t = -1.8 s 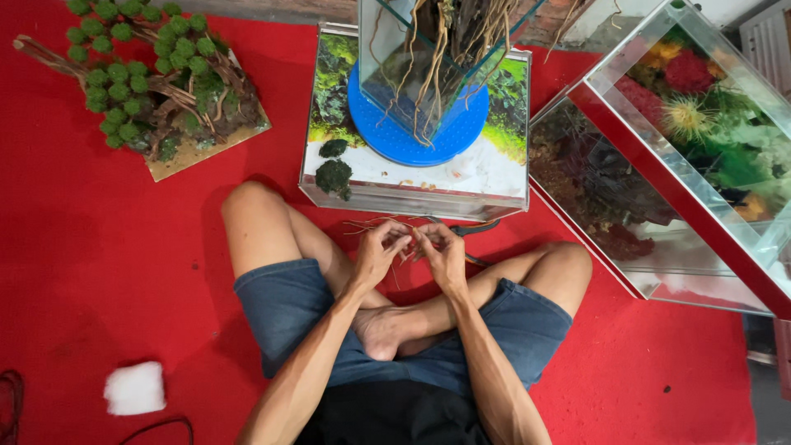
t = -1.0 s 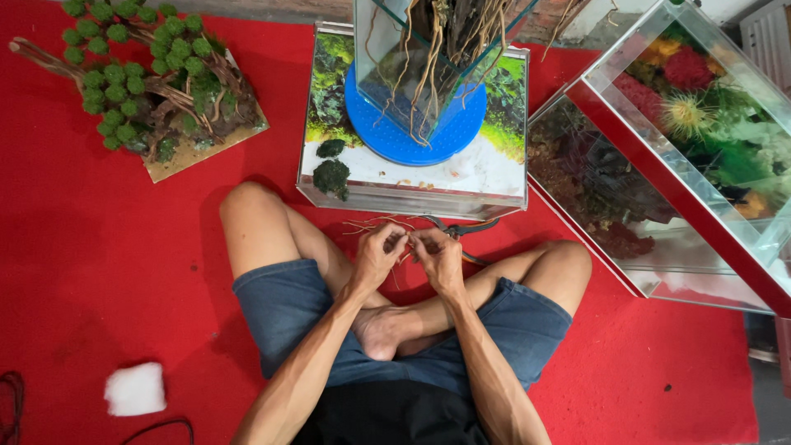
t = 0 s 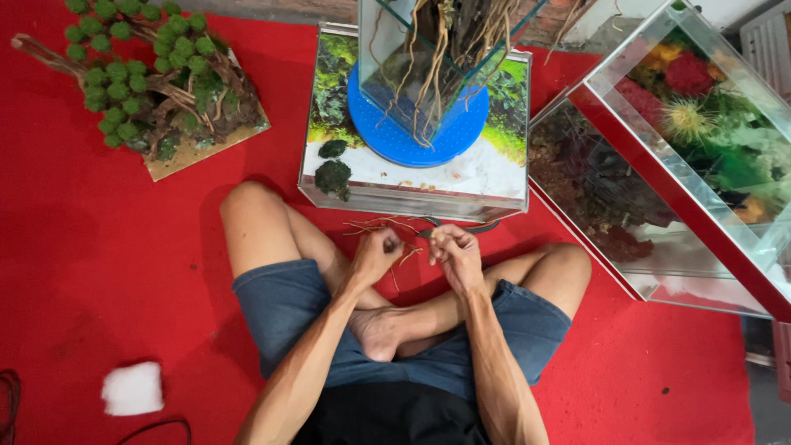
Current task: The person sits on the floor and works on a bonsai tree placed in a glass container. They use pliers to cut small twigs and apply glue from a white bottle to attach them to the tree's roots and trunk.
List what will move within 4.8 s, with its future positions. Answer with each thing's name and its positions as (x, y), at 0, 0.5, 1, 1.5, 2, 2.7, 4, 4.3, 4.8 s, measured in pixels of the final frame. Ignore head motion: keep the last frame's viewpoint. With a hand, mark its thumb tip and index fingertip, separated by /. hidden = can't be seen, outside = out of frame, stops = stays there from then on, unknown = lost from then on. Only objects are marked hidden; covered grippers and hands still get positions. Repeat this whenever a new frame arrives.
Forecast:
short twig piece: (434, 242) (419, 245) (412, 244) (411, 246) (429, 232) hidden hidden hidden hidden
thin tan twig: hidden hidden hidden hidden hidden hidden hidden (397, 260) (399, 232)
left hand: (402, 248)/(400, 246) (409, 241)/(411, 237) (409, 243)/(410, 243) (408, 244)/(408, 245) (417, 243)/(422, 242) (389, 178)/(395, 168) (387, 244)/(380, 251) (397, 249)/(397, 250) (399, 237)/(400, 231)
right hand: (435, 236)/(433, 234) (425, 239)/(423, 235) (413, 248)/(409, 242) (409, 249)/(405, 246) (434, 229)/(431, 226) (417, 181)/(411, 175) (414, 252)/(413, 256) (411, 245)/(408, 241) (400, 232)/(400, 229)

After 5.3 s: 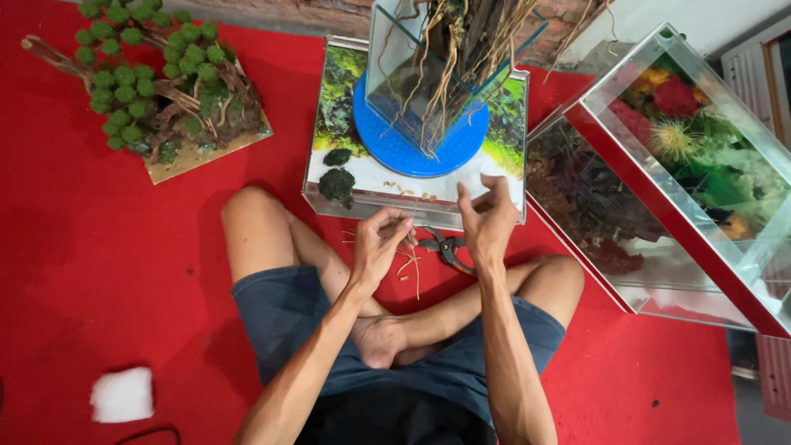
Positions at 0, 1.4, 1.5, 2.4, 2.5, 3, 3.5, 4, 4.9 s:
white glue bottle: (467, 183) (465, 223) (465, 223) (460, 221) (455, 223) (457, 226) (456, 230) (477, 201) outside
thin tan twig: (415, 262) (416, 268) (416, 268) (386, 218) (385, 215) (388, 203) (389, 197) (419, 183) outside
left hand: (411, 222)/(412, 219) (421, 226)/(422, 225) (421, 226)/(422, 225) (387, 210)/(387, 211) (384, 206)/(384, 210) (386, 205)/(384, 212) (386, 205)/(383, 211) (413, 197)/(415, 197) outside
right hand: (462, 187)/(480, 182) (450, 226)/(456, 219) (451, 225)/(458, 220) (456, 224)/(456, 223) (451, 226)/(450, 225) (455, 230)/(454, 227) (452, 232)/(451, 230) (471, 206)/(472, 194) outside

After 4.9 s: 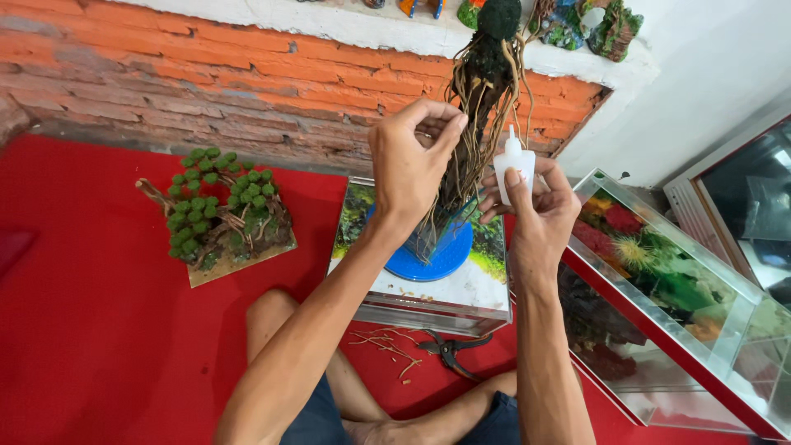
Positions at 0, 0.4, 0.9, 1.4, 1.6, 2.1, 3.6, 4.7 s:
white glue bottle: (514, 168) (505, 173) (496, 170) (493, 172) (495, 175) (500, 181) (476, 152) (473, 132)
thin tan twig: (465, 114) (459, 130) (451, 140) (454, 140) (456, 140) (463, 140) (455, 136) (453, 134)
left hand: (462, 115)/(460, 114) (455, 139)/(455, 137) (449, 147)/(441, 149) (454, 149)/(445, 153) (455, 148)/(448, 151) (461, 148)/(457, 148) (455, 145)/(450, 146) (454, 145)/(448, 145)
right hand: (508, 168)/(509, 164) (500, 171)/(501, 167) (490, 166)/(496, 160) (485, 170)/(492, 160) (488, 172)/(494, 163) (489, 180)/(497, 173) (465, 150)/(485, 149) (465, 131)/(480, 134)

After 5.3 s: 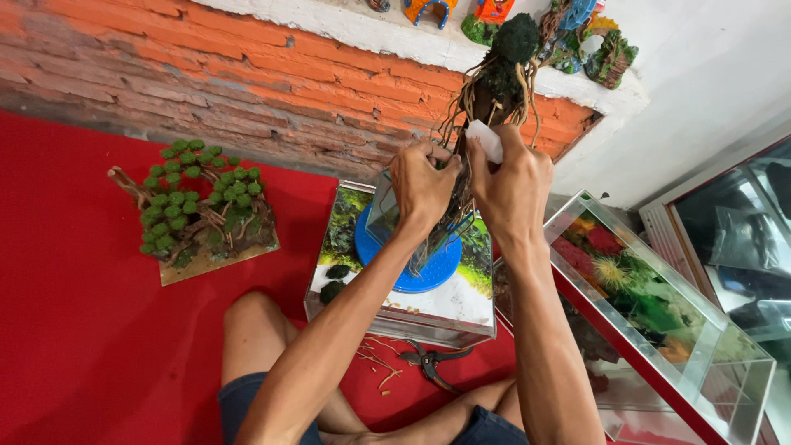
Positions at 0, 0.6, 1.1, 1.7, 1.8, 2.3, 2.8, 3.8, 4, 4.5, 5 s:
white glue bottle: (484, 141) (508, 172) (499, 177) (487, 149) (487, 148) (486, 146) (495, 206) (479, 211) (478, 210) (478, 210) (471, 199)
right hand: (474, 140)/(486, 142) (506, 170)/(513, 169) (492, 172)/(505, 173) (479, 149)/(492, 144) (479, 148)/(490, 145) (479, 145)/(489, 145) (483, 209)/(498, 199) (469, 216)/(485, 208) (470, 216)/(485, 208) (469, 216)/(485, 207) (463, 201)/(478, 190)

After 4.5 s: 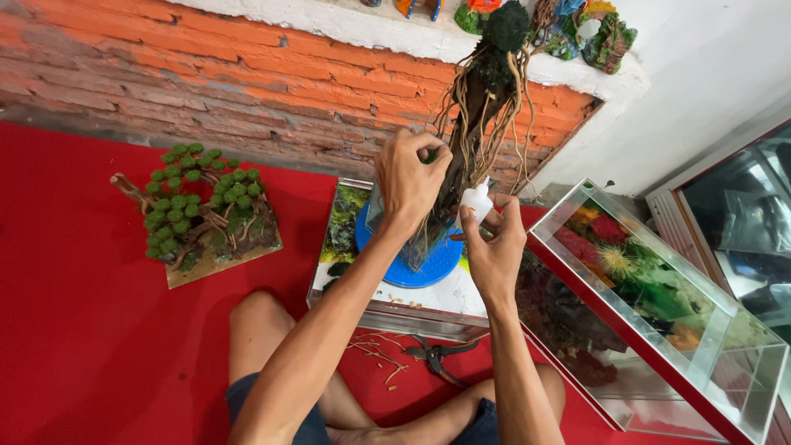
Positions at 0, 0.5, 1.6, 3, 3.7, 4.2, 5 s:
white glue bottle: (476, 201) (470, 191) (461, 176) (457, 299) stops
long wavy tan twig: hidden hidden hidden (383, 341) (383, 341) (383, 347) (384, 357)
left hand: (442, 151)/(441, 154) (444, 149)/(444, 152) (434, 131)/(429, 129) (380, 356)/(374, 356) (364, 351)/(365, 346) (367, 351)/(368, 343) (385, 347)/(385, 346)
right hand: (465, 208)/(481, 199) (459, 193)/(474, 181) (444, 165)/(459, 172) (447, 301)/(461, 286) (411, 363)/(408, 361) (398, 359)/(393, 342) (388, 373)/(380, 366)

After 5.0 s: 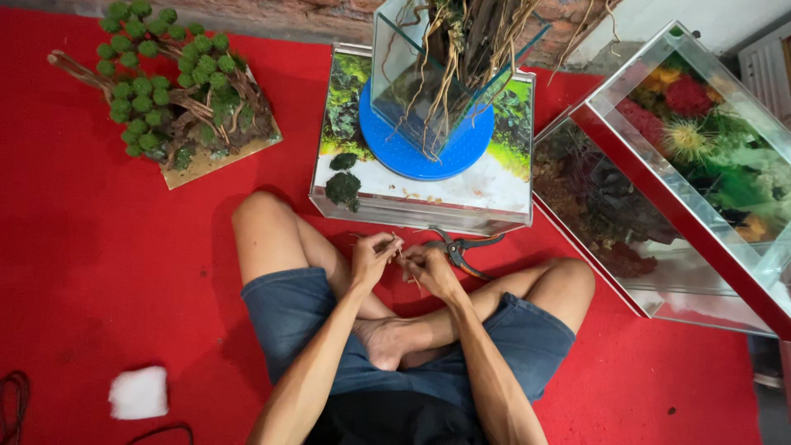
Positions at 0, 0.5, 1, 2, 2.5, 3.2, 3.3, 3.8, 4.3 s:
long wavy tan twig: (399, 252) (398, 247) (400, 244) (417, 152) (440, 148) (424, 148) (422, 147) (428, 157) (432, 149)
left hand: (400, 241)/(401, 240) (381, 230)/(386, 225) (377, 222)/(386, 222) (427, 157)/(435, 147) (458, 163)/(469, 154) (438, 163)/(444, 162) (438, 166)/(443, 165) (437, 146)/(450, 153) (436, 128)/(452, 139)
right hand: (404, 268)/(395, 261) (415, 265)/(409, 269) (422, 260)/(416, 260) (453, 209)/(450, 213) (470, 200)/(463, 220) (437, 224)/(434, 225) (435, 219)/(431, 228) (441, 200)/(434, 222) (438, 200)/(463, 238)

